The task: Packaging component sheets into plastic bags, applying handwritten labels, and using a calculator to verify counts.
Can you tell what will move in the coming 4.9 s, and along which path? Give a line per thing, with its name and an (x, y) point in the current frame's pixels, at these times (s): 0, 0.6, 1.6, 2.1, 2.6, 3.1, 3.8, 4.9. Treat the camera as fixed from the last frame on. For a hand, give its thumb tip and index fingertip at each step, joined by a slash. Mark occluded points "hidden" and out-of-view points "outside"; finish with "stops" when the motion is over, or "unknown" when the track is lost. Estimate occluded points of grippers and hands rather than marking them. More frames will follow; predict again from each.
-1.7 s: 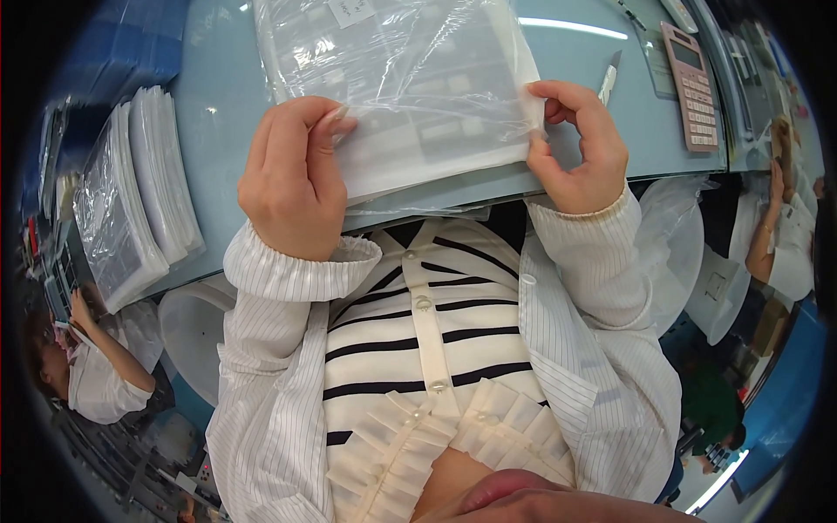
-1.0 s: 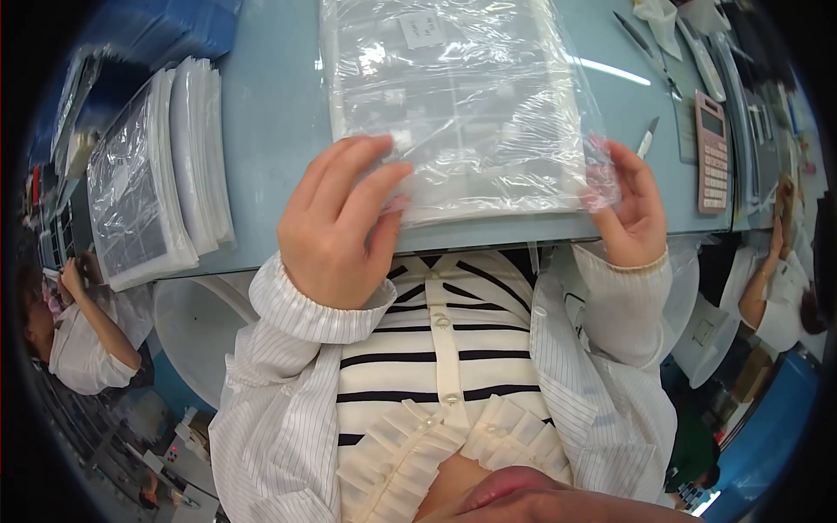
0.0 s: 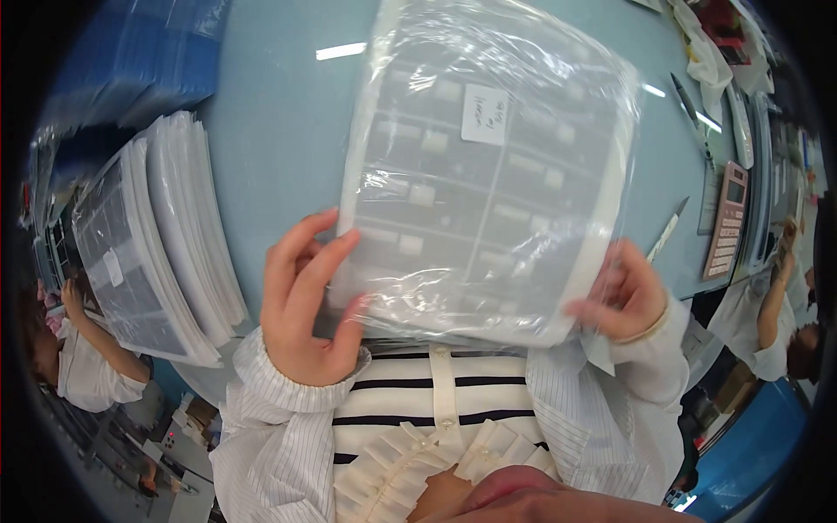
clear plastic bag with handwritten label: (487, 170) (481, 172) (485, 170) (479, 179) (485, 163) (478, 178) (450, 195) (405, 189)
stack of printed component sheets: (487, 177) (472, 178) (478, 183) (476, 173) (495, 143) (484, 166) (453, 204) (409, 240)
left hand: (350, 294)/(351, 236) (300, 281)/(318, 222) (320, 269)/(297, 195) (308, 257)/(302, 159) (309, 292)/(323, 173) (346, 238)/(340, 176) (372, 349)/(378, 313) (325, 302)/(297, 241)
right hand: (575, 313)/(586, 257) (548, 319)/(552, 295) (563, 290)/(586, 223) (605, 261)/(592, 195) (626, 225)/(605, 180) (597, 274)/(595, 197) (495, 345)/(519, 264) (529, 343)/(544, 319)

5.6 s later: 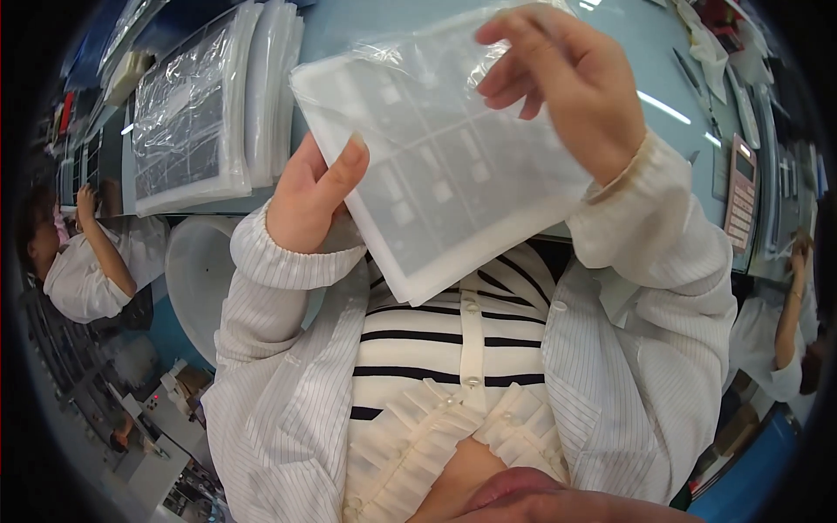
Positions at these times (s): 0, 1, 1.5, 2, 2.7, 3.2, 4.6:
clear plastic bag with handwritten label: (451, 52) (708, 97) hidden hidden (586, 49) (542, 18) hidden
stack of printed component sheets: (451, 150) (466, 139) (503, 118) (513, 105) (511, 116) stops
translucent white cover sheet: hidden (467, 135) (504, 111) (514, 100) (511, 113) stops
left hand: (374, 155)/(366, 112) (376, 186)/(362, 113) (428, 136)/(412, 93) (430, 99)/(409, 69) (414, 104)/(385, 5) (467, 79)/(501, 8) (301, 87)/outside
right hand: (510, 33)/(483, 41) (767, 88)/(757, 79) unknown

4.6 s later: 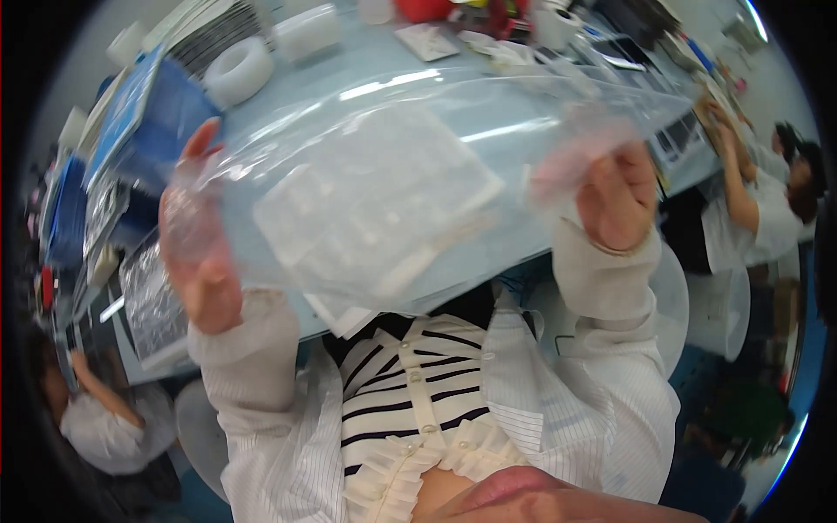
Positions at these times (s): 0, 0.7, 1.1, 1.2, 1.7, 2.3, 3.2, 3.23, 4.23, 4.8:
clear plastic bag with handwritten label: (412, 177) (167, 265) (189, 290) (179, 288) (183, 301) (163, 290) stops
translucent white cover sheet: (377, 205) (377, 205) (377, 205) (377, 205) (377, 205) (377, 205) (367, 208) (366, 207) (373, 213) (355, 206)
left hand: (213, 269)/(198, 168) (91, 329)/(89, 311) (99, 329)/(82, 316) (109, 360)/(80, 339) (159, 369)/(154, 333) (166, 397)/(134, 349) (278, 265)/(257, 229) (282, 263)/(258, 227) (309, 292)/(290, 257) (321, 283)/(306, 237)
right hand: (606, 162)/(585, 143) (318, 110)/(302, 109) (215, 218)/(228, 213) (209, 209)/(222, 205) (219, 221)/(241, 205) (377, 146)/(357, 102) (480, 262)/(485, 205) (481, 261)/(487, 207) (485, 219)/(493, 166) (391, 321)/(354, 273)

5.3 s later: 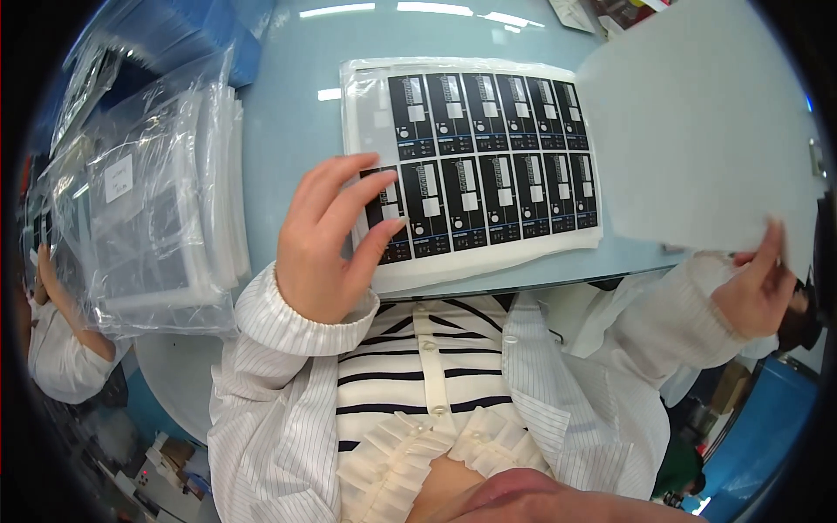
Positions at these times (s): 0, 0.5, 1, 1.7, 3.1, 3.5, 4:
translucent white cover sheet: (693, 137) (696, 80) (537, 34) (519, 27) stops
pink calculator: (684, 192) (684, 192) (684, 192) (684, 192) (661, 202) (652, 199) (652, 199)
left hand: (389, 226)/(391, 181) (361, 203)/(371, 156) (366, 207)/(376, 160) (365, 209)/(380, 159) (351, 176)/(351, 139) unknown
right hand: (766, 231)/(779, 227) (759, 132)/(756, 128) (628, 37)/(634, 33) (719, 214)/(731, 206) (661, 275)/(652, 250) (671, 278)/(655, 258) (700, 285)/(691, 261)

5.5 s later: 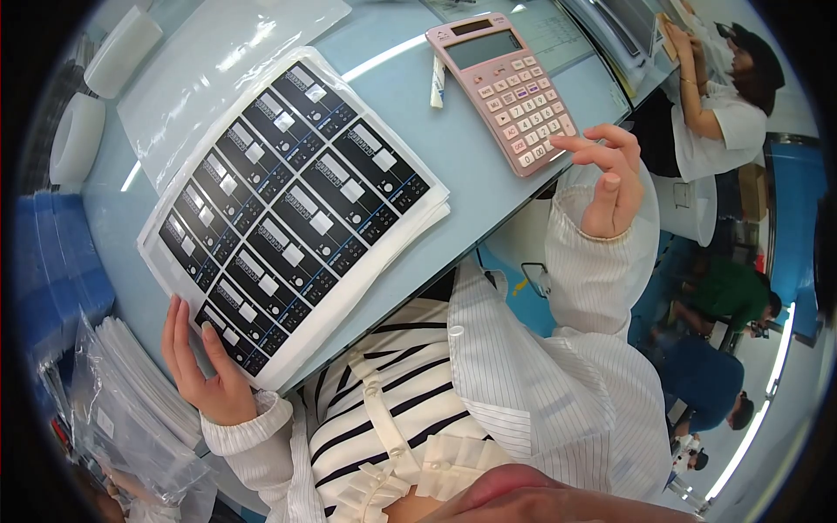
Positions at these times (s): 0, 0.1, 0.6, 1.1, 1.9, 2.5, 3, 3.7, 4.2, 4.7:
pink calculator: (505, 92) (505, 92) (505, 92) (505, 92) (505, 92) (505, 92) (505, 92) (554, 62) (536, 61) (536, 61)
right hand: (612, 172)/(580, 157) (594, 172)/(569, 157) (607, 159)/(575, 149) (619, 127)/(587, 115) (576, 164)/(549, 138) (599, 159)/(581, 160) (510, 170)/(596, 104) (555, 118)/(610, 75) (439, 181)/(427, 106) (444, 172)/(431, 112)

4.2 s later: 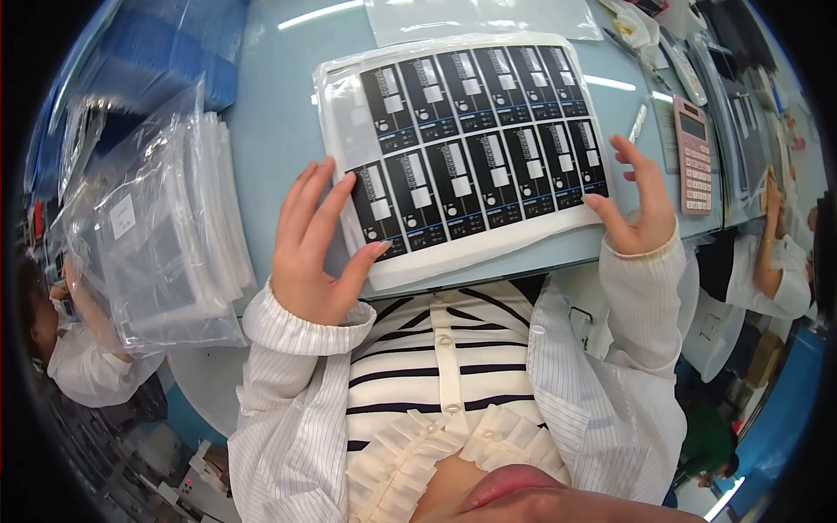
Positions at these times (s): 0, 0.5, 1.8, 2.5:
sheet of thirteen black printed panels: (467, 140) (469, 141) (493, 145) (514, 79)
left hand: (371, 241)/(347, 178) (373, 241)/(360, 181) (348, 217)/(330, 168) (352, 206)/(338, 160)
right hand: (601, 196)/(624, 140) (608, 191)/(618, 146) (630, 158)/(622, 130) (648, 35)/(627, 10)

